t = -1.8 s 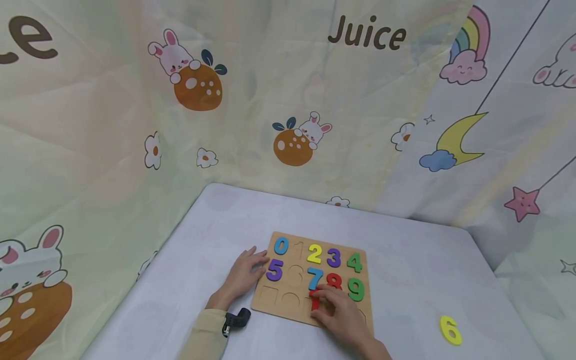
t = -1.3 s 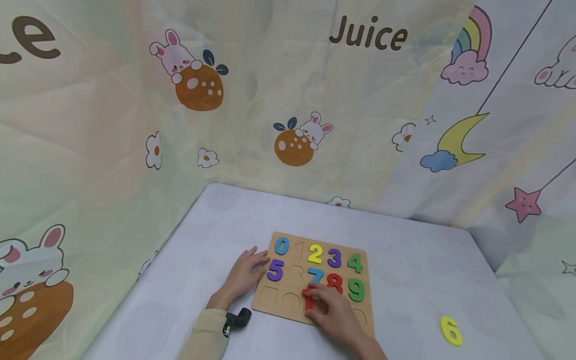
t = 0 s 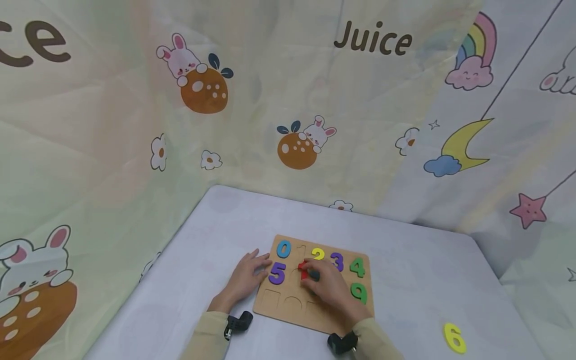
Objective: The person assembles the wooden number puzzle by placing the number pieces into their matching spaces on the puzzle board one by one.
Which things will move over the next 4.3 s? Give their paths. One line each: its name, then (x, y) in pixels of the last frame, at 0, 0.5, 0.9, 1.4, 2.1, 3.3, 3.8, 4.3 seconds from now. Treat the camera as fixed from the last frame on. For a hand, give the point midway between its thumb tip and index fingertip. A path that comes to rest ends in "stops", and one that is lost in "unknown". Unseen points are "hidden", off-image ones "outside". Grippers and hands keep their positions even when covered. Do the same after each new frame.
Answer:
red number 1 piece: (304, 271) (301, 266) (301, 263) (301, 258) (302, 253) stops
right hand: (302, 277) (299, 272) (300, 270) (299, 263) (301, 260) (308, 268) (324, 271) (342, 276)

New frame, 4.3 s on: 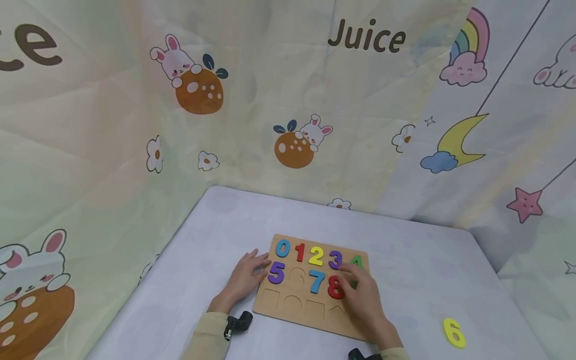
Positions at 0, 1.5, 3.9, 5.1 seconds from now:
yellow number 6 piece: (455, 332) (455, 332) (445, 332) (409, 319)
right hand: (341, 274) (412, 302) (445, 339) (407, 328)

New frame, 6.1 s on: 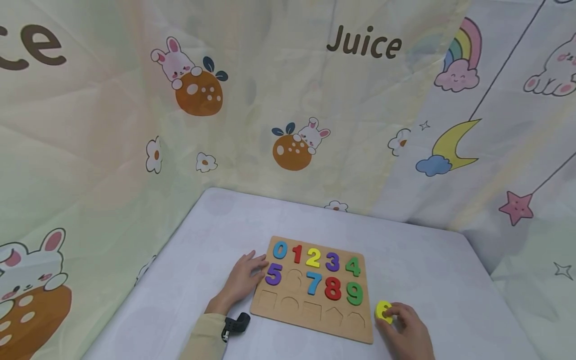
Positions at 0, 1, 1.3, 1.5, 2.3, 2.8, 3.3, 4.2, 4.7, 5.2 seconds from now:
yellow number 6 piece: (384, 312) (369, 309) (365, 308) (361, 307) (350, 307) (338, 305) (325, 301) (311, 292) (306, 288) (298, 285)
right hand: (385, 321) (369, 316) (365, 316) (361, 316) (349, 317) (337, 315) (324, 312) (308, 299) (303, 295) (296, 292)

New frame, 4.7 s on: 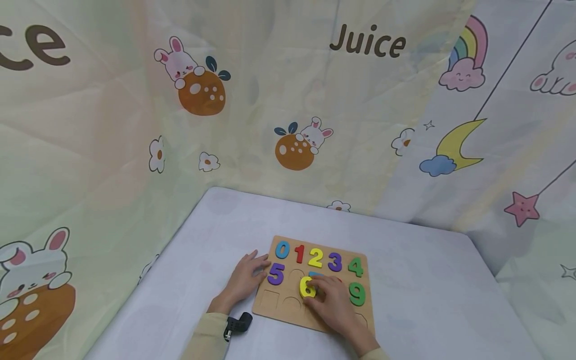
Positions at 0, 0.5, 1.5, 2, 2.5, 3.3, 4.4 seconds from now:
yellow number 6 piece: (308, 288) (300, 285) (296, 278) stops
right hand: (305, 295) (298, 292) (294, 287) (294, 285) (294, 285) (301, 290) (352, 293)

